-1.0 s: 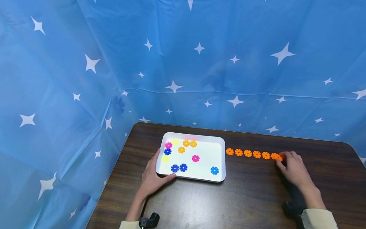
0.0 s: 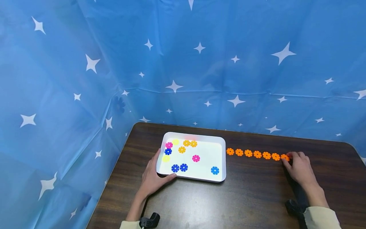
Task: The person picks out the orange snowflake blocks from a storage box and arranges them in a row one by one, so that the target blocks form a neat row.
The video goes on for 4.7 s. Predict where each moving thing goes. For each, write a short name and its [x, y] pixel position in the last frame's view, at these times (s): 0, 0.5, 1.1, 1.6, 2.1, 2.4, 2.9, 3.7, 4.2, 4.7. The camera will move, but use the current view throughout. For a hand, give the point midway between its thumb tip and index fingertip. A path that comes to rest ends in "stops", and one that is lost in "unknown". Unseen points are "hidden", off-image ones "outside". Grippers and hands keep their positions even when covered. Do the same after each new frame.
right hand: [275, 155] [276, 155] [267, 152] [256, 148] [244, 147] [234, 147] [220, 144] [207, 144] [200, 144] [198, 144]

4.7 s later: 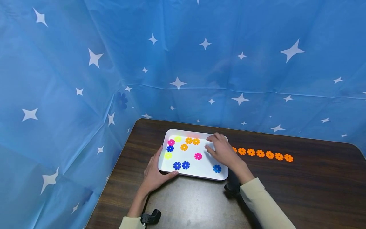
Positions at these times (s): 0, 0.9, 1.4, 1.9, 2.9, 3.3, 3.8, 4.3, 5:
orange snowflake block: [196, 141] [196, 141] [196, 140] [196, 141] [197, 143] [198, 146] [200, 144] [205, 142] [222, 143]
right hand: [200, 142] [193, 142] [190, 139] [190, 141] [192, 143] [193, 143] [195, 142] [199, 141] [214, 142]

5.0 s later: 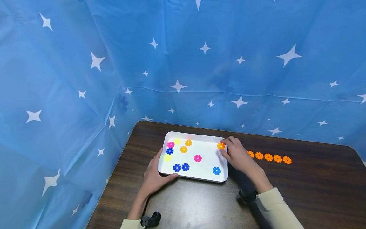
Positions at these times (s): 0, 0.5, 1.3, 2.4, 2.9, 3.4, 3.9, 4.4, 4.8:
orange snowflake block: [221, 146] [233, 148] [255, 152] [290, 157] [297, 160] stops
right hand: [213, 144] [225, 146] [246, 149] [278, 155] [286, 157] [287, 158] [287, 159] [283, 158] [272, 153]

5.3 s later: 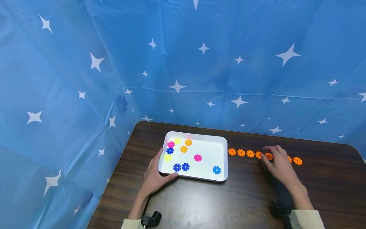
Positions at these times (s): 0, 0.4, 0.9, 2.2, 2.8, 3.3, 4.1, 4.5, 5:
right hand: [253, 150] [240, 147] [225, 146] [195, 145] [188, 146] [182, 148] [180, 148] [181, 147] [185, 148]

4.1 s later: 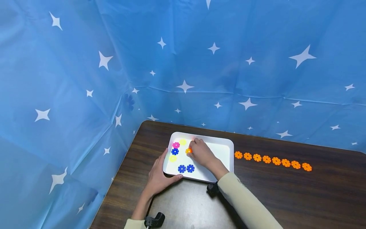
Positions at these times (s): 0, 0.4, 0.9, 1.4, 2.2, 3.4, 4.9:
orange snowflake block: [189, 151] [189, 151] [195, 152] [202, 152] [218, 153] [249, 155] [291, 163]
right hand: [185, 149] [186, 148] [190, 149] [196, 150] [211, 150] [240, 152] [280, 160]

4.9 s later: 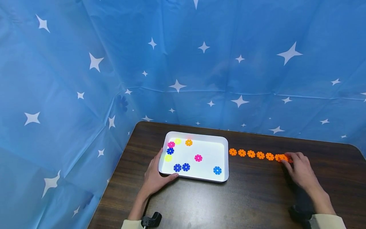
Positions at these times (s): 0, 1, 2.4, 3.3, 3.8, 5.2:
orange snowflake block: [283, 158] [306, 161] [309, 163] stops
right hand: [273, 155] [295, 158] [297, 158] [269, 152] [253, 150] [211, 142]

